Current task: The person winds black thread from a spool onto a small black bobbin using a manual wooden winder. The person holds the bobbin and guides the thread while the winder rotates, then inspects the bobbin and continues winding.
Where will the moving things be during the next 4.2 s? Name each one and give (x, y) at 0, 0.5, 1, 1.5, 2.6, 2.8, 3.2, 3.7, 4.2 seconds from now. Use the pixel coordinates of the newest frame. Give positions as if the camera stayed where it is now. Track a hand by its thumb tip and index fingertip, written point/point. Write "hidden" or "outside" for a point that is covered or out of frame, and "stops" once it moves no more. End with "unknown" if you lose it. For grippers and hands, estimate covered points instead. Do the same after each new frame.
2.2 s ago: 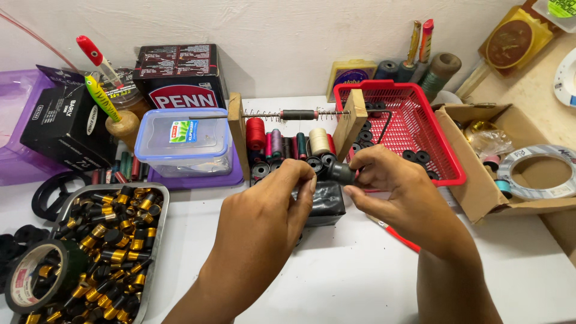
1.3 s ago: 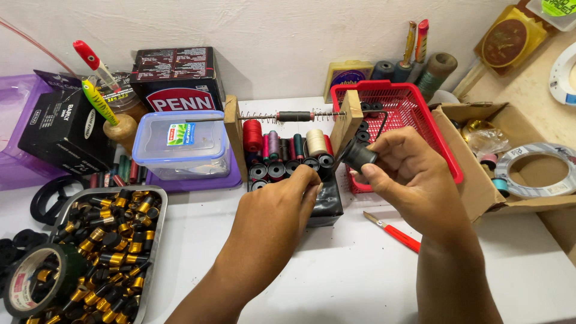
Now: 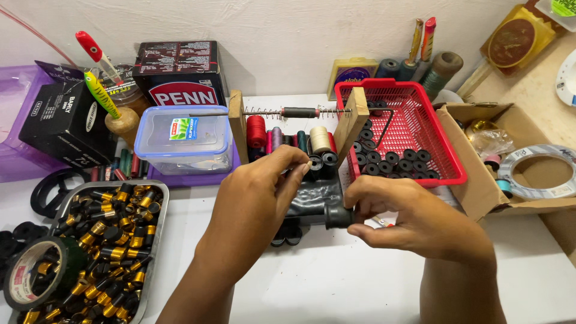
small black thread bobbin: (339, 216) (348, 174) (357, 168) (340, 183) (325, 220) (328, 217) (350, 199) (343, 211) (337, 226)
left hand: (305, 171)/(304, 168) (318, 195)/(317, 192) (323, 201)/(320, 201) (321, 225)/(318, 225) (316, 232)/(316, 218) (317, 232)/(317, 216) (316, 242)/(317, 229) (315, 243)/(317, 233) (312, 241)/(314, 224)
right hand: (350, 231)/(351, 214) (353, 193)/(357, 175) (362, 190)/(368, 169) (348, 199)/(352, 181) (331, 240)/(336, 211) (333, 234)/(337, 209) (351, 213)/(361, 196) (352, 218)/(354, 205) (349, 233)/(349, 219)

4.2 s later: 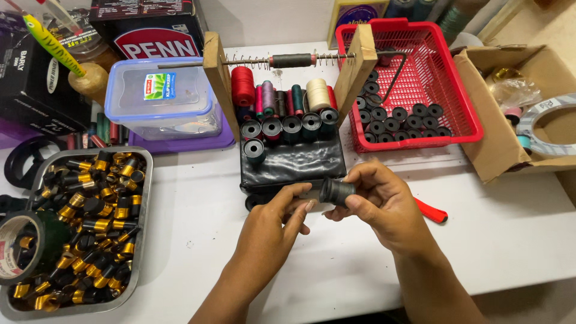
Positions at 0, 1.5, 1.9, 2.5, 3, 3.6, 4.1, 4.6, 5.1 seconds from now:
small black thread bobbin: (337, 192) (353, 165) (353, 169) (334, 186) (321, 257) (330, 181) (348, 166) (352, 168) (344, 182)
left hand: (308, 208)/(312, 189) (295, 210)/(298, 207) (301, 207)/(303, 199) (302, 207)/(302, 181) (270, 191)/(264, 161) (276, 205)/(276, 198) (285, 207)/(288, 204) (291, 203)/(295, 202) (293, 204)/(296, 183)
right hand: (350, 200)/(350, 183) (351, 180)/(362, 162) (352, 186)/(366, 164) (344, 197)/(347, 181) (335, 264)/(330, 248) (329, 197)/(336, 181) (345, 183)/(360, 164) (350, 188)/(367, 168) (354, 197)/(361, 180)

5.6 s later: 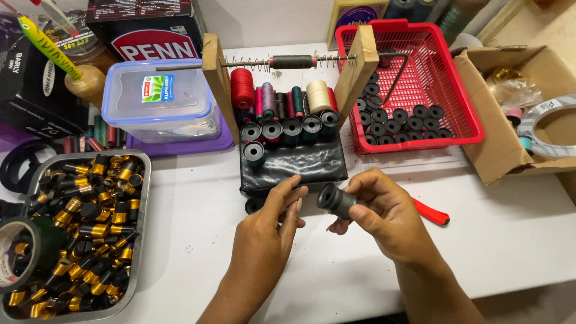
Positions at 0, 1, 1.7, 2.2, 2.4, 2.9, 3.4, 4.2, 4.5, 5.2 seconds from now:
small black thread bobbin: (337, 201) (327, 186) (346, 173) (346, 178) (344, 182) (344, 180) (341, 183) (332, 195) (327, 202) (308, 231)
left hand: (296, 209)/(298, 179) (275, 210)/(275, 203) (288, 209)/(289, 204) (290, 207)/(294, 205) (293, 206)/(296, 203) (295, 207)/(297, 204) (296, 209)/(300, 206) (298, 210)/(303, 200) (298, 210)/(302, 201) (264, 200)/(262, 188)
right hand: (354, 211)/(352, 195) (329, 205)/(335, 190) (343, 192)/(360, 173) (352, 197)/(362, 178) (353, 197)/(360, 181) (353, 193)/(360, 179) (354, 192)/(355, 180) (351, 199)/(344, 188) (347, 206)/(339, 196) (316, 247)/(316, 230)

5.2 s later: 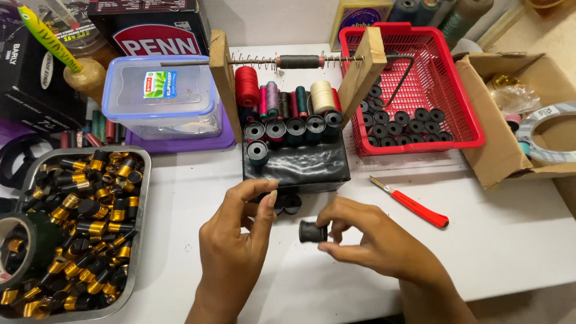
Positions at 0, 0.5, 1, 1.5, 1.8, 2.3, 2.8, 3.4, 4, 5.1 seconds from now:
small black thread bobbin: (313, 232) (325, 194) (328, 191) (333, 184) (342, 180) (348, 177) (345, 180) (338, 191) (311, 219) (337, 180)
left hand: (271, 200)/(270, 188) (282, 214)/(280, 207) (280, 213)/(280, 208) (286, 217)/(286, 212) (290, 217)/(292, 215) (298, 213)/(299, 212) (307, 215)/(305, 198) (301, 211)/(303, 183) (281, 201)/(276, 185) (293, 213)/(294, 211)
right hand: (321, 248)/(321, 231) (327, 213)/(330, 195) (332, 209)/(335, 189) (336, 205)/(340, 183) (342, 200)/(351, 174) (350, 196)/(361, 175) (356, 188)/(357, 177) (355, 193)/(345, 186) (320, 235)/(319, 217) (338, 199)/(347, 177)

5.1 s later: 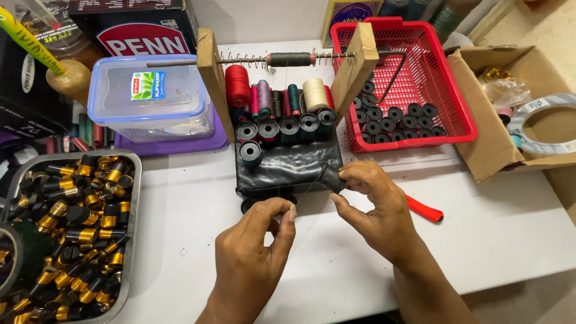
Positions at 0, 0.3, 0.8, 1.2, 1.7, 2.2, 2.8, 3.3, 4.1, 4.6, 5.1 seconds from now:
small black thread bobbin: (332, 179) (335, 177) (339, 174) (342, 173) (345, 171) (335, 184) (328, 243) (320, 197) (342, 177) (347, 173) (349, 171)
left hand: (288, 214)/(289, 212) (289, 214)/(291, 212) (292, 212)/(294, 212) (294, 213)/(296, 212) (299, 212)/(300, 202) (301, 215)/(299, 187) (286, 207)/(288, 175) (275, 211)/(275, 202) (288, 215)/(291, 206) (291, 212)/(295, 209) (296, 211)/(299, 201)
right hand: (333, 198)/(342, 176) (336, 196)/(346, 173) (341, 192)/(350, 169) (343, 189)/(351, 172) (343, 191)/(356, 168) (343, 197)/(346, 180) (345, 247)/(332, 229) (325, 217)/(326, 198) (340, 197)/(356, 173) (346, 192)/(361, 171) (356, 187)/(364, 167)

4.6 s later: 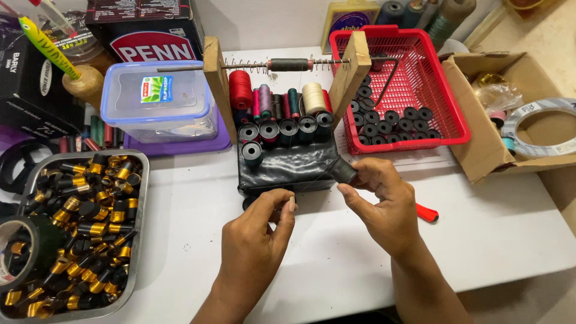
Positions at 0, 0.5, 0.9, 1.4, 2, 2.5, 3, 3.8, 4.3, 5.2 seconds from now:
small black thread bobbin: (342, 171) (343, 169) (342, 166) (339, 173) (327, 197) (310, 203) (323, 182) (342, 173) (339, 177) (330, 190)
left hand: (288, 206)/(293, 203) (293, 205)/(296, 195) (301, 209)/(302, 195) (302, 209)/(298, 181) (295, 206)/(297, 176) (274, 198)/(273, 187) (280, 206)/(283, 197) (294, 206)/(297, 196) (298, 212)/(298, 187) (303, 213)/(302, 183)
right hand: (341, 188)/(355, 169) (350, 183)/(357, 165) (343, 187)/(354, 162) (347, 185)/(347, 166) (343, 202)/(334, 189) (316, 220)/(313, 198) (326, 200)/(331, 177) (342, 192)/(353, 168) (346, 192)/(350, 172) (344, 199)/(339, 182)

